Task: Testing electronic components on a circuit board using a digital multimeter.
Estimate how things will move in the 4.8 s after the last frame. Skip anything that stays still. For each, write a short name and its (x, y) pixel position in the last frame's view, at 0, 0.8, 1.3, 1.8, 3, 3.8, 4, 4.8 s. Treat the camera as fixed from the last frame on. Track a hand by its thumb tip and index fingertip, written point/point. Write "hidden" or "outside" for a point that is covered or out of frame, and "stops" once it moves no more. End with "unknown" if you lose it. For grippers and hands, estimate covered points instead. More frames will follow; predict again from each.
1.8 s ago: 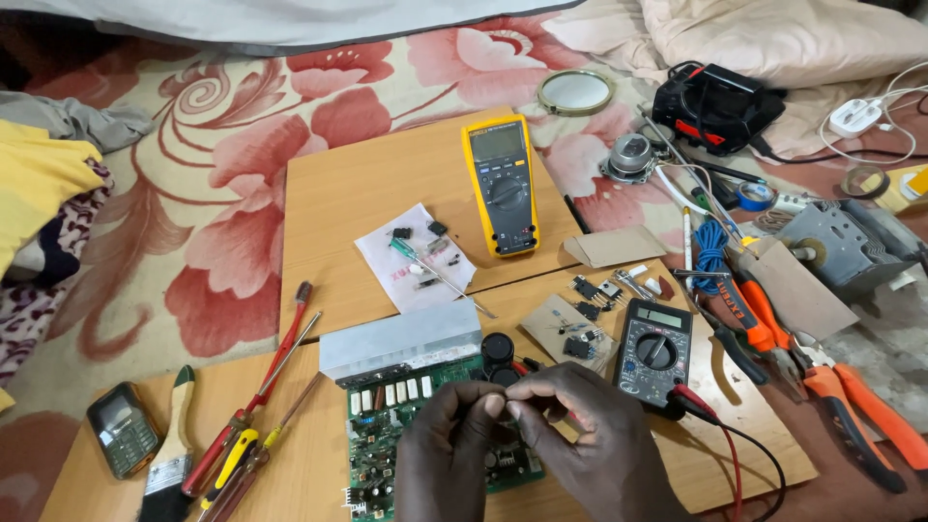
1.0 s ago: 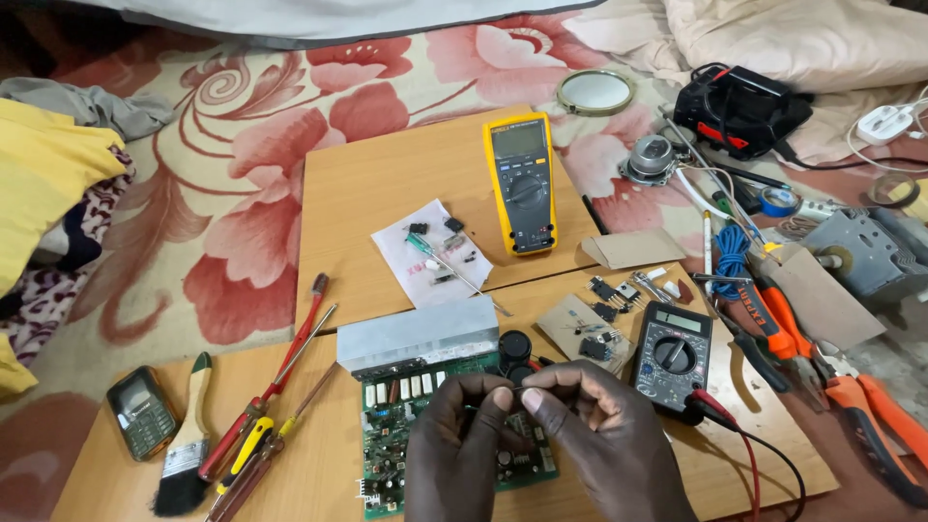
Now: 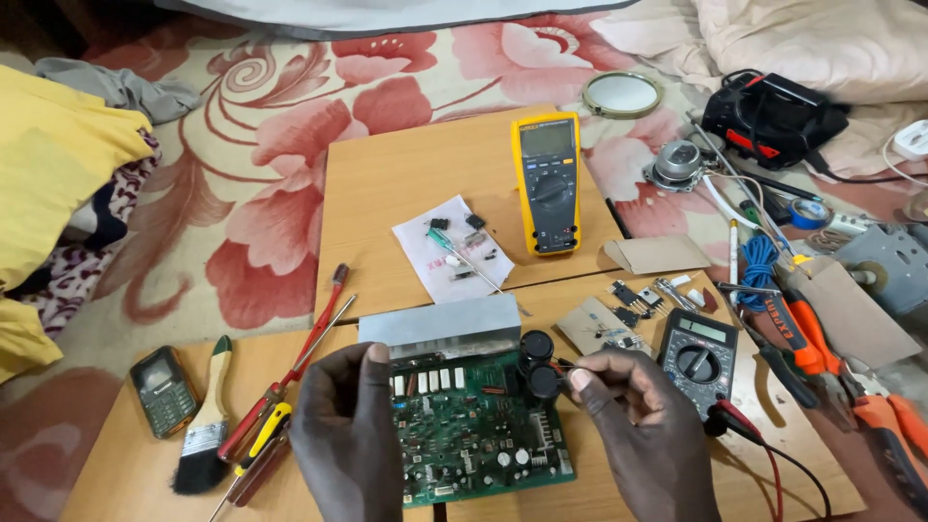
green circuit board with heat sink: (461, 397) (460, 412) (464, 427) (469, 429) (483, 398) stops
tiny electronic component with wire leads: (563, 368) (544, 354) (549, 349) (553, 346) (563, 370) (579, 338) stops
left hand: (378, 350)/(372, 354) (393, 366)/(370, 340) (369, 351)/(353, 365) (377, 359)/(357, 336) (341, 349)/(389, 364) (387, 344)/(448, 344) (381, 340)/(448, 340) (368, 333)/(444, 329)
right hand: (580, 381)/(578, 369) (554, 368)/(556, 352) (563, 362)/(567, 344) (567, 358)/(573, 339) (575, 375)/(578, 366) (586, 349)/(586, 335) (587, 347)/(588, 330) (583, 342)/(589, 324)

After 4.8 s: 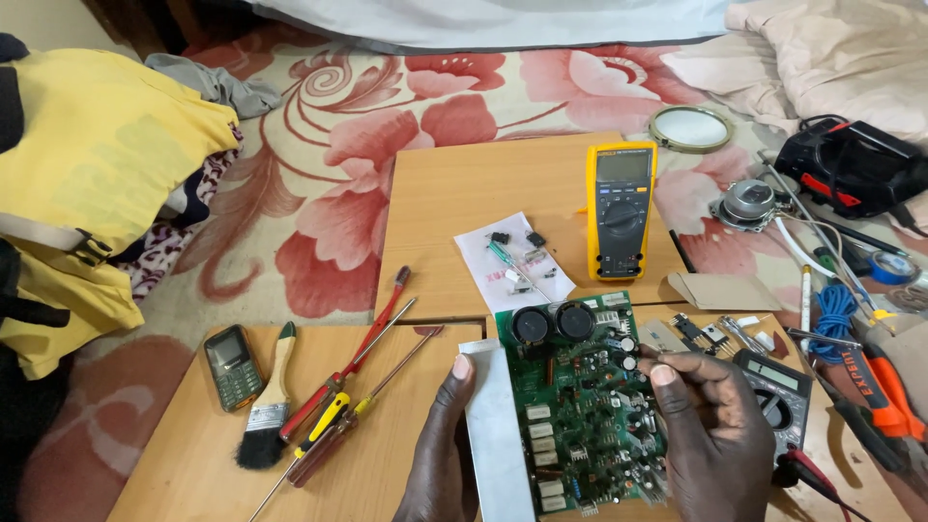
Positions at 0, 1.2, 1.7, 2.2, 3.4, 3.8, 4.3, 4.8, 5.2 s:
green circuit board with heat sink: (570, 413) (580, 430) (587, 431) (682, 469) (662, 417) (660, 410) (656, 402) (664, 403) (646, 402)
tiny electronic component with wire leads: (647, 364) (666, 353) (683, 351) (779, 374) (632, 366) (645, 360) (775, 352) (831, 343) (835, 338)
left hand: (460, 339)/(522, 344) (463, 322)/(513, 330) (480, 332)/(519, 340) (542, 419)/(552, 374) (530, 359)/(578, 327) (531, 360)/(577, 327) (503, 344)/(549, 324) (505, 351)/(566, 342) (496, 341)/(547, 316)
right hand: (656, 374)/(663, 357) (679, 354)/(685, 343) (711, 358)/(720, 346) (794, 376)/(805, 357) (652, 370)/(639, 361) (660, 370)/(663, 358) (783, 359)/(794, 334) (867, 322)/(831, 335) (851, 331)/(873, 301)

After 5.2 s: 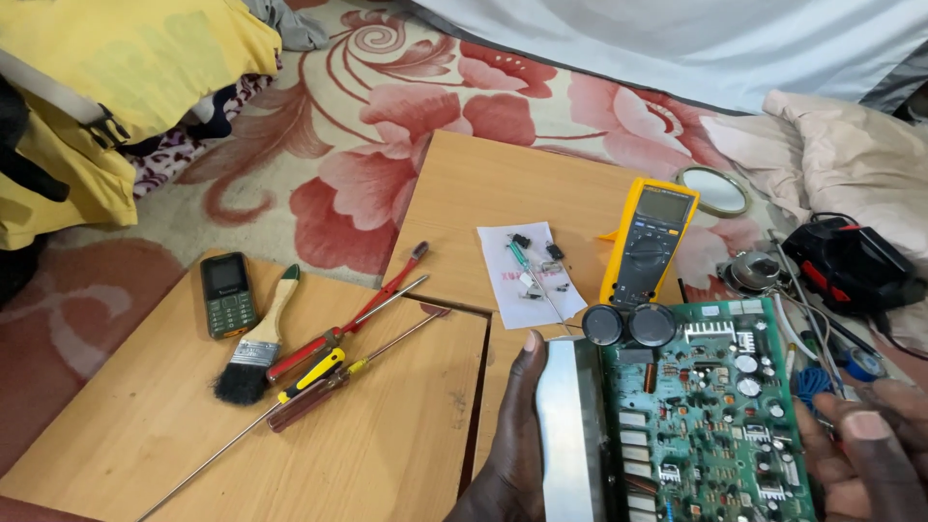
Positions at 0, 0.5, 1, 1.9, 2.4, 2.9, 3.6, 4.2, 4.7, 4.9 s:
green circuit board with heat sink: (667, 426) (611, 415) (601, 413) hidden hidden (596, 409) (599, 395) (611, 405) (604, 402) (606, 398)
green keypad mobile phone: (228, 294) (228, 294) (228, 294) (228, 294) (228, 294) (218, 298) (617, 514) (607, 497) (637, 497) (628, 489)
tiny electronic component with wire leads: (835, 410) (718, 382) (691, 378) hidden hidden hidden hidden (711, 381) stops
left hand: (534, 333)/(578, 323) (556, 316)/(576, 312) (543, 336)/(532, 320) (367, 324)/(374, 330) (221, 303)/(173, 298) (247, 309)/(199, 305) (583, 519)/(623, 513) (570, 497)/(647, 498) (600, 504)/(696, 511) (591, 501)/(683, 497)
right hand: (855, 407)/(877, 385) (730, 399)/(738, 389) (696, 390)/(703, 380) unknown

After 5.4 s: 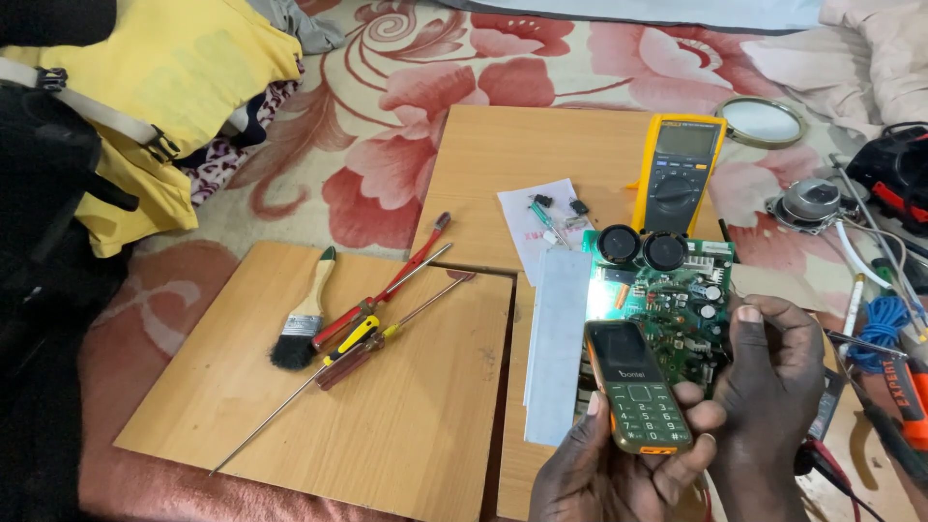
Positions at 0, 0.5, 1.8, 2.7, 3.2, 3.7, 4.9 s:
green circuit board with heat sink: (635, 322) (642, 327) (650, 335) (627, 341) (627, 343) (630, 346) (614, 350)
green keypad mobile phone: (635, 387) (637, 385) (635, 379) (440, 361) (434, 350) stops
tiny electronic component with wire leads: (735, 297) (737, 297) (738, 298) (737, 297) (740, 297) (734, 298) (608, 319)
left hand: (592, 402)/(669, 382) (592, 399)/(672, 382) (591, 389)/(661, 370) (421, 351)/(426, 382) (474, 313)/(453, 284) (554, 282)/(587, 271) (541, 285)/(581, 286)
right hand: (754, 311)/(752, 311) (752, 313)/(757, 308) (754, 312)/(755, 310) (747, 313)/(754, 302) (749, 314)/(759, 301) (744, 314)/(750, 301) (621, 334)/(621, 321)

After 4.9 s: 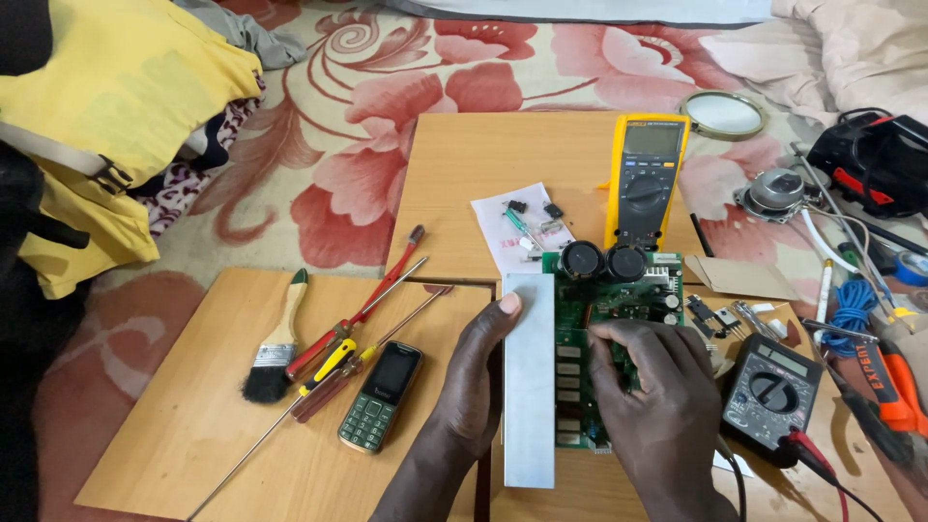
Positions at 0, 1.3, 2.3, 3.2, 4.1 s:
green circuit board with heat sink: (592, 362) (601, 378) (600, 381) (603, 379) (614, 393)
left hand: (513, 301)/(555, 297) (522, 306)/(559, 322) (527, 306)/(570, 308) (528, 306)/(571, 310) (530, 304)/(571, 319)

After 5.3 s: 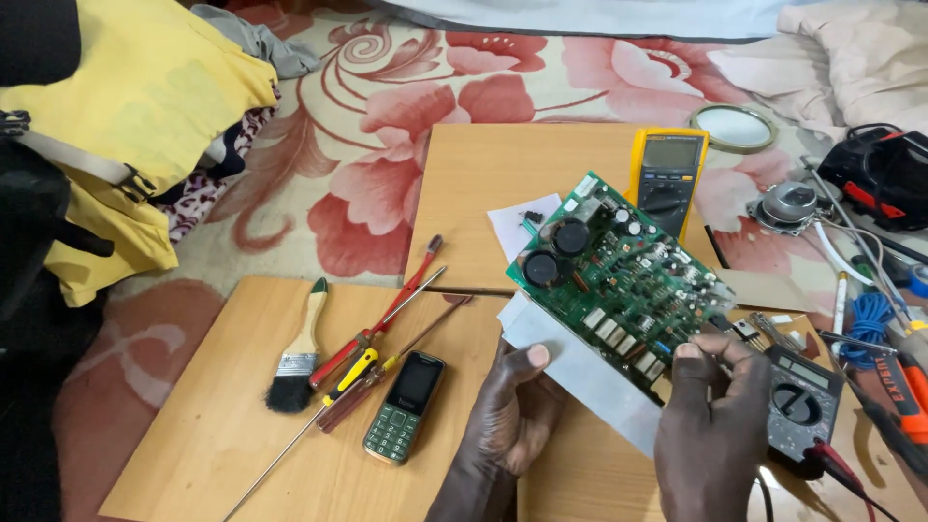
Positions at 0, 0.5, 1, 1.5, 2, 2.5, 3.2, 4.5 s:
green circuit board with heat sink: (616, 307) (615, 301) (629, 289) stops
tiny electronic component with wire leads: hidden hidden (629, 319) (605, 322) stops
left hand: (550, 353)/(542, 298) (587, 398)/(557, 317) (625, 397)/(584, 327) (618, 400)/(581, 338) (619, 405)/(580, 344) stops
right hand: (694, 348)/(699, 345) (709, 320)/(716, 308) (641, 335)/(635, 318) (617, 330)/(610, 327) (611, 331)/(608, 326) stops

